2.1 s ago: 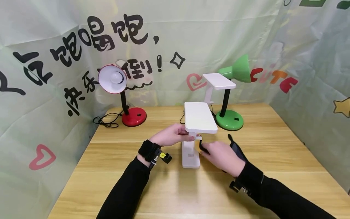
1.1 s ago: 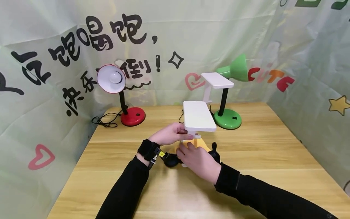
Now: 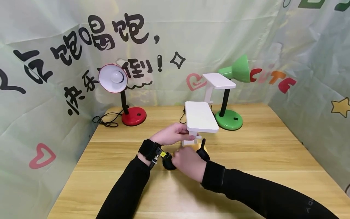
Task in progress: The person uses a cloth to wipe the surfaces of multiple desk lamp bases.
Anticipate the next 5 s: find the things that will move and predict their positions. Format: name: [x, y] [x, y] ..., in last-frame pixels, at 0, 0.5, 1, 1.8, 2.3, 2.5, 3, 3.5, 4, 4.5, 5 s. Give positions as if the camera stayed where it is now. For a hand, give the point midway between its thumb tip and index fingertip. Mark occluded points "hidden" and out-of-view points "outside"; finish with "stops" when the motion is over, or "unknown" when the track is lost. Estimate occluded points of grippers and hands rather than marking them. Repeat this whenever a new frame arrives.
yellow cloth with black edging: [201, 152] [200, 152] [200, 147] [195, 157] [199, 150] [200, 145] [199, 152] [198, 157] [200, 145] [200, 153] [178, 171]
right hand: [187, 159] [188, 161] [187, 147] [187, 167] [188, 155] [188, 148] [188, 160] [187, 164] [185, 146] [189, 164] [195, 176]

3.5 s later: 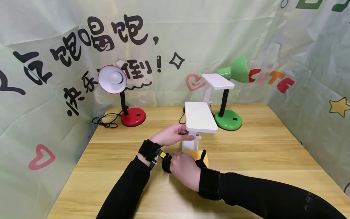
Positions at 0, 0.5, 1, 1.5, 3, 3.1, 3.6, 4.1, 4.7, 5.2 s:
yellow cloth with black edging: [197, 157] [199, 145] [199, 153] [178, 172] [211, 191] [209, 191] [218, 189] [224, 188] [201, 187] [215, 185]
right hand: [186, 164] [184, 147] [188, 164] [195, 176] [197, 171] [195, 171] [204, 171] [208, 170] [188, 168] [201, 171]

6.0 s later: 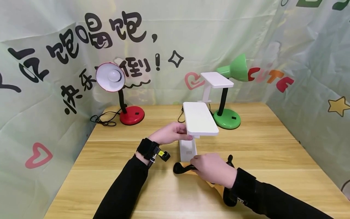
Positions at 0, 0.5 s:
yellow cloth with black edging: [217, 187] [201, 186]
right hand: [200, 170] [188, 168]

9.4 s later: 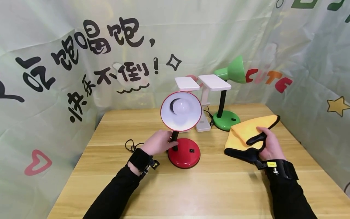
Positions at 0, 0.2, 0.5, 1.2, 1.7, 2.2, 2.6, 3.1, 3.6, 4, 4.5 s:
yellow cloth with black edging: hidden [251, 128] [222, 127] [206, 139] [201, 140] [191, 153] [196, 150] [203, 138] [205, 136] [202, 138] [191, 153]

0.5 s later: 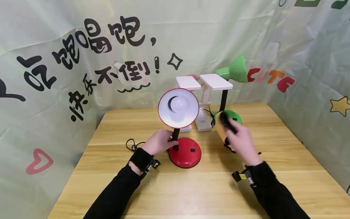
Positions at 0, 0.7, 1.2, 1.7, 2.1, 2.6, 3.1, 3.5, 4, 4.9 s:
yellow cloth with black edging: [224, 127] [207, 139] [203, 140] [192, 153] [197, 150] [204, 137] [206, 136] [203, 138] [192, 153] [200, 138]
right hand: [230, 124] [191, 142] [191, 151] [182, 169] [190, 165] [192, 142] [187, 138] [192, 148] [188, 171] [193, 147]

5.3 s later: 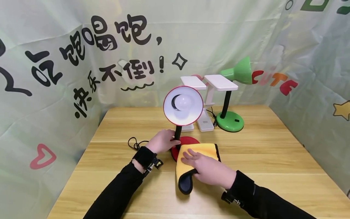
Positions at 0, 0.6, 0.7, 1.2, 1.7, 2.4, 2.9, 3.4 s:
yellow cloth with black edging: [198, 153] [187, 153] [188, 153] [198, 156] [192, 143] [191, 143] [187, 161] [180, 158]
right hand: [194, 166] [184, 168] [187, 168] [202, 159] [198, 144] [196, 143] [189, 161] [184, 159]

